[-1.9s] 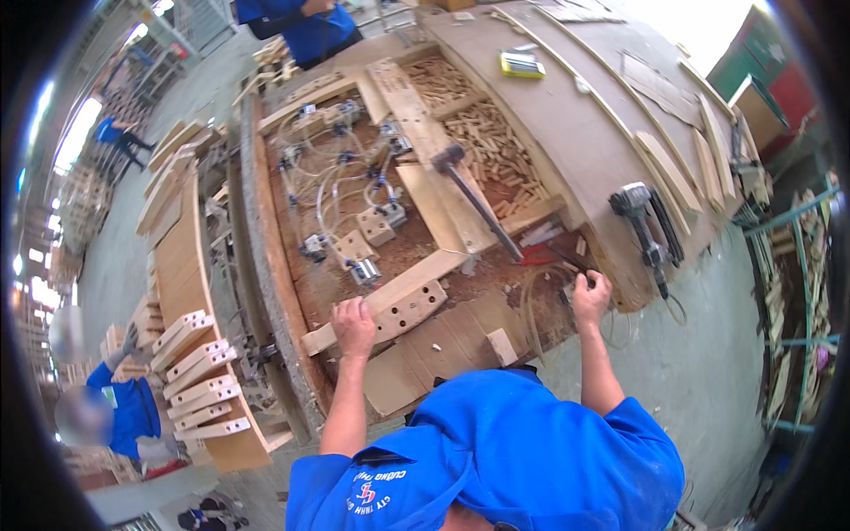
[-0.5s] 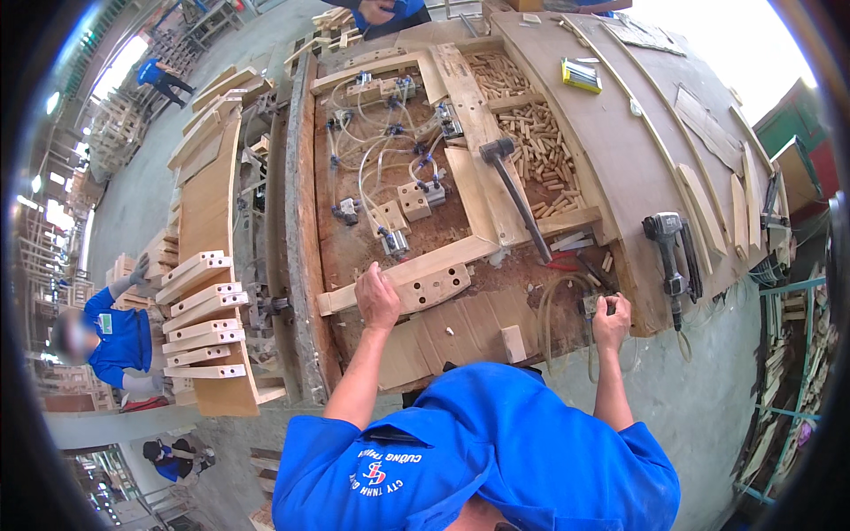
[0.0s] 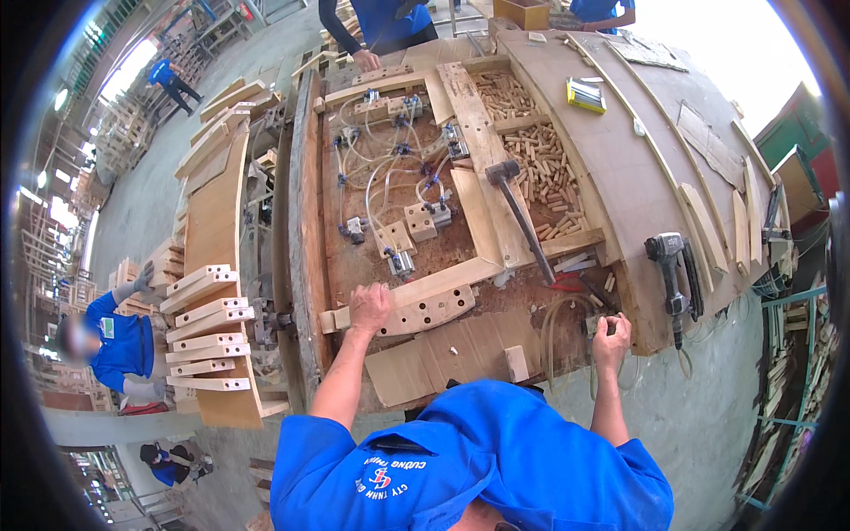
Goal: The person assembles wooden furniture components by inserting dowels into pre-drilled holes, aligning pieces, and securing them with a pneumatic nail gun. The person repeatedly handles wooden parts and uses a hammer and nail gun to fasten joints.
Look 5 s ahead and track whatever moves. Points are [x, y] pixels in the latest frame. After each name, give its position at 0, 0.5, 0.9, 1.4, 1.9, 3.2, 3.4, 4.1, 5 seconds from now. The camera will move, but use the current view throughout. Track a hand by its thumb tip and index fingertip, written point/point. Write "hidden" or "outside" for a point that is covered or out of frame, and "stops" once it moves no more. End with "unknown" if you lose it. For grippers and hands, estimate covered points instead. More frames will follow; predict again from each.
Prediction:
L-shaped wooden assembly: [454, 276] [458, 272] [509, 206] [591, 91] [629, 87] [609, 93] stops
long mitered wooden rail: [203, 366] [203, 366] [203, 366] [203, 366] [203, 366] [203, 366] [209, 372] [383, 345] [393, 338]
short mitered wooden rail: [212, 384] [212, 384] [212, 384] [212, 384] [212, 384] [212, 384] [219, 384] [421, 330] [432, 318]
left hand: [387, 285]/[383, 289] [373, 269]/[371, 286] [408, 246]/[414, 265] [556, 143]/[564, 164] [360, 251]/[367, 256] [200, 388]/[190, 363] [205, 383]/[198, 357] [399, 360]/[378, 328] [424, 335]/[402, 310]
right hand: [603, 318]/[609, 318] [607, 320]/[615, 319] [502, 316]/[508, 292] [563, 221]/[567, 192] [622, 134]/[637, 132] [565, 248]/[565, 239] [558, 263]/[556, 254] [551, 204]/[557, 200] [476, 303]/[476, 298]

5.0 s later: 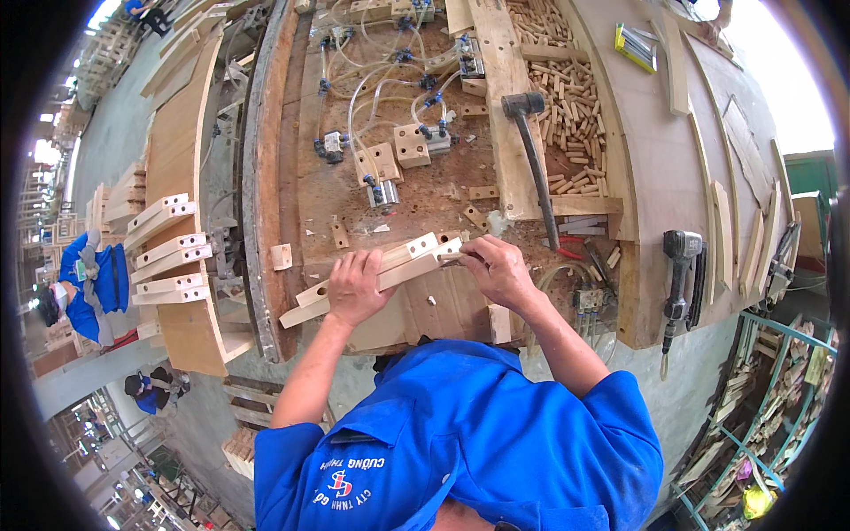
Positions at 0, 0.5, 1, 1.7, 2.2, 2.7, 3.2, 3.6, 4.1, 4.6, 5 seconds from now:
long mitered wooden rail: [365, 280] [363, 283] [366, 278] [363, 278] [363, 275] [364, 275] [364, 275] [424, 222] [453, 244] [368, 272] [378, 264]
short mitered wooden rail: [412, 264] [409, 266] [404, 265] [416, 262] [419, 262] [416, 262] [412, 264] [467, 218] [511, 237] [610, 257] [568, 262]
small wooden dowel: [452, 256] [446, 254] [443, 255] [439, 255] [438, 253] [446, 239] [456, 221] [466, 203] [516, 179] [532, 219] [492, 264]
small wooden dowel: hidden hidden hidden hidden [491, 226] [457, 246] [451, 247] [487, 192] [538, 146] [579, 163] [505, 213]
left hand: [400, 282]/[378, 252] [399, 286]/[381, 252] [394, 283]/[377, 253] [395, 282]/[377, 253] [397, 279]/[376, 251] [396, 282]/[377, 251] [397, 284]/[378, 254] [442, 257]/[407, 224] [451, 271]/[448, 193] [401, 286]/[377, 204] [426, 311]/[391, 208]
right hand: [466, 258]/[466, 252] [454, 252]/[455, 250] [443, 256]/[445, 250] [558, 163]/[565, 164] [500, 227]/[502, 225] [465, 245]/[464, 240] [452, 249]/[454, 243] [429, 269]/[444, 216] [472, 256]/[498, 203] [565, 307]/[631, 213] [560, 324]/[611, 237]

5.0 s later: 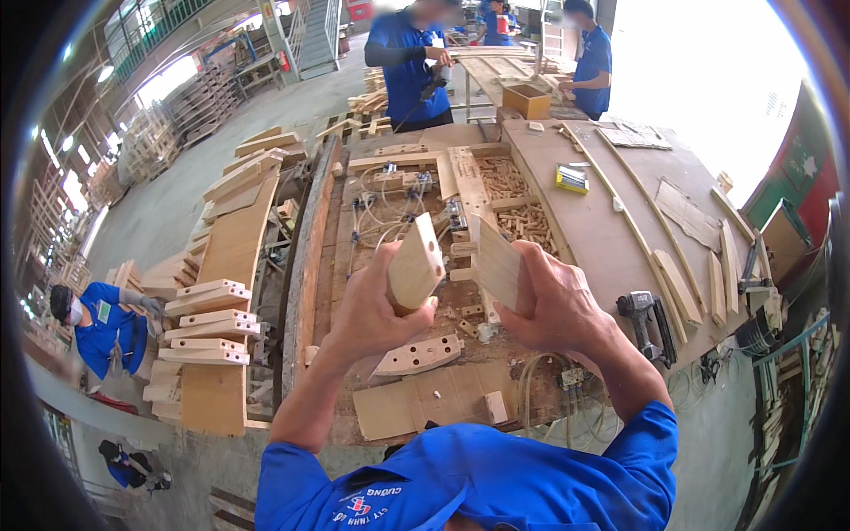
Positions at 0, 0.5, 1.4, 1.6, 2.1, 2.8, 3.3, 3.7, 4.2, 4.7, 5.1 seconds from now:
long mitered wooden rail: [409, 276] [414, 293] [407, 293] [416, 301] [418, 308] [429, 327] [404, 338] [404, 332] [398, 340] [402, 344] [410, 340]
short mitered wooden rail: [499, 272] [482, 279] [473, 265] [470, 282] [470, 287] [462, 217] [458, 269] [464, 279] [463, 282] [466, 273] [465, 272]
small wooden dowel: [462, 248] [448, 264] hidden hidden hidden hidden hidden hidden hidden hidden hidden
left hand: [432, 303]/[416, 251] [426, 321]/[410, 254] [433, 315]/[412, 238] [430, 326]/[415, 252] [430, 330]/[418, 259] [419, 358]/[410, 324] [390, 360]/[392, 330] [393, 348]/[394, 321] [347, 358]/[358, 338] [354, 361]/[364, 343] [361, 283]/[354, 278]
right hand: [506, 308]/[512, 250] [504, 318]/[506, 268] [491, 298]/[488, 243] [493, 320]/[489, 262] [492, 326]/[490, 266] [458, 279]/[473, 279] [486, 375]/[487, 375] [479, 366]/[480, 364] [498, 303]/[509, 290] [468, 307]/[496, 261] [470, 306]/[497, 260]

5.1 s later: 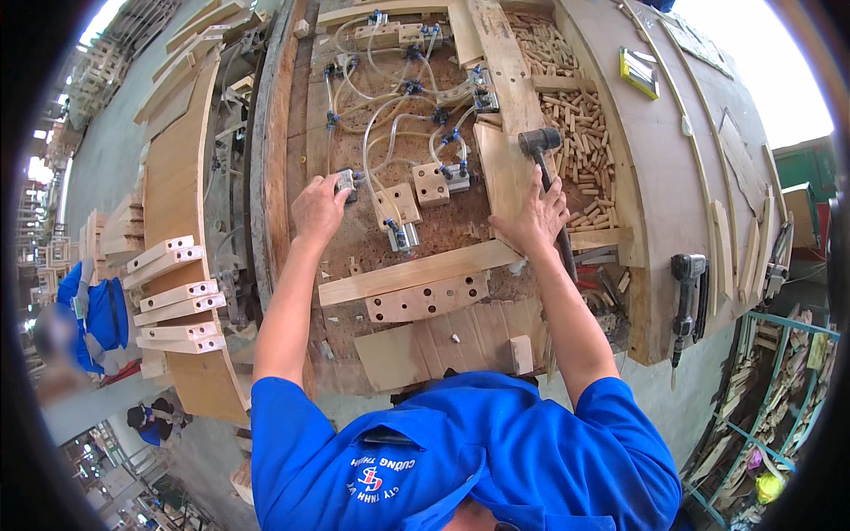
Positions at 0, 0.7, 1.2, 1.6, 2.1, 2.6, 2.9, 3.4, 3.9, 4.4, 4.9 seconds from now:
left hand: [348, 192]/[338, 184] [361, 237]/[352, 235] [460, 293]/[454, 293] [460, 296]/[453, 293] [461, 296]/[453, 294] [461, 296]/[454, 293] [383, 220]/[373, 216] [340, 177]/[337, 172] [346, 187]/[342, 182] [343, 186]/[339, 182] [340, 180]/[337, 175]
right hand: [499, 221]/[542, 165] [559, 248]/[595, 223] [629, 315]/[627, 317] [628, 314]/[627, 311] [628, 315]/[628, 313] [629, 313]/[628, 310] [629, 315]/[627, 311] [630, 316]/[628, 313] [632, 318]/[631, 315] [631, 319]/[627, 317] [630, 318]/[623, 319]

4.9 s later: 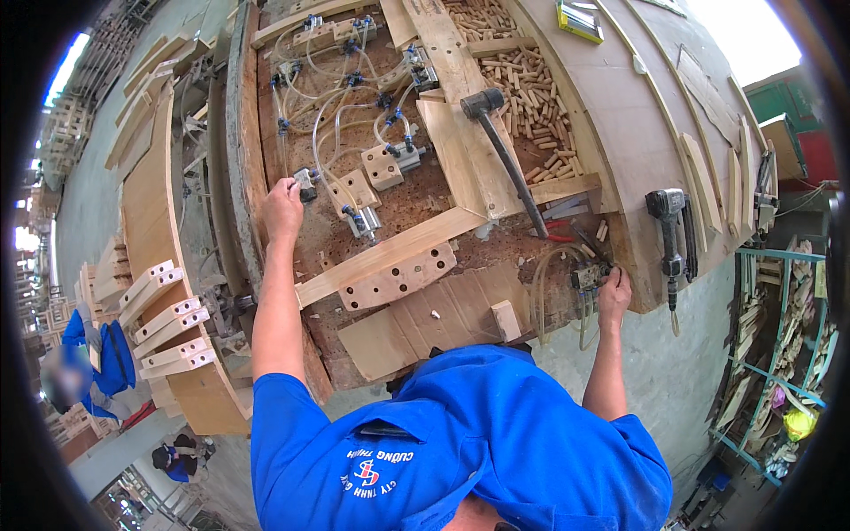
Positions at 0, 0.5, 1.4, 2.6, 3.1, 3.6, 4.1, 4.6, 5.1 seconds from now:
pneumatic nail gun: [671, 231] [671, 231] [671, 231] [671, 231] [671, 231] [675, 227] [686, 232] [524, 231] [514, 226]
left hand: [296, 180]/[293, 176] [296, 181]/[292, 177] [346, 236]/[341, 232] [388, 260]/[381, 258] [386, 264]/[379, 259] [389, 269]/[384, 264] [406, 267]/[399, 261] [510, 256]/[502, 242] [501, 246]/[497, 238]
right hand: [616, 266]/[610, 269] [617, 265]/[612, 268] [617, 267]/[619, 260] [605, 246]/[617, 234] [650, 245]/[664, 236] [674, 239]/[693, 226] [683, 214]/[683, 218] [537, 207]/[516, 222] [515, 199]/[500, 220]

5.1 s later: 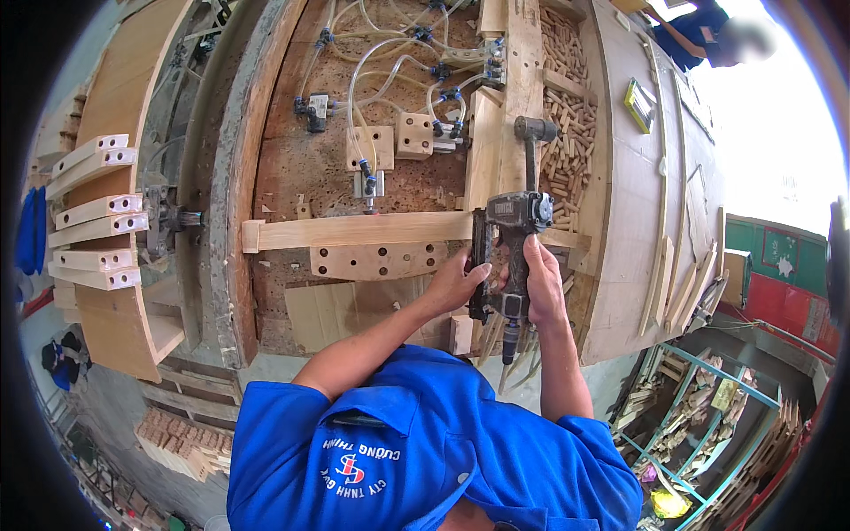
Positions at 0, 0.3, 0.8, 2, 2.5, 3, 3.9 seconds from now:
pneumatic nail gun: [510, 252] [509, 252] [510, 255] [636, 266] [623, 287] stops
left hand: [490, 266]/[482, 254] [491, 266]/[485, 255] [490, 268]/[483, 256] [337, 111]/[325, 97] [324, 116]/[318, 105] [333, 169]/[329, 161] [336, 198]/[322, 203]
right hand: [533, 234]/[506, 245] [528, 236]/[503, 245] [530, 239]/[504, 247] [638, 280]/[652, 274] [620, 294]/[638, 287] [544, 313]/[562, 314] [547, 318]/[555, 317]

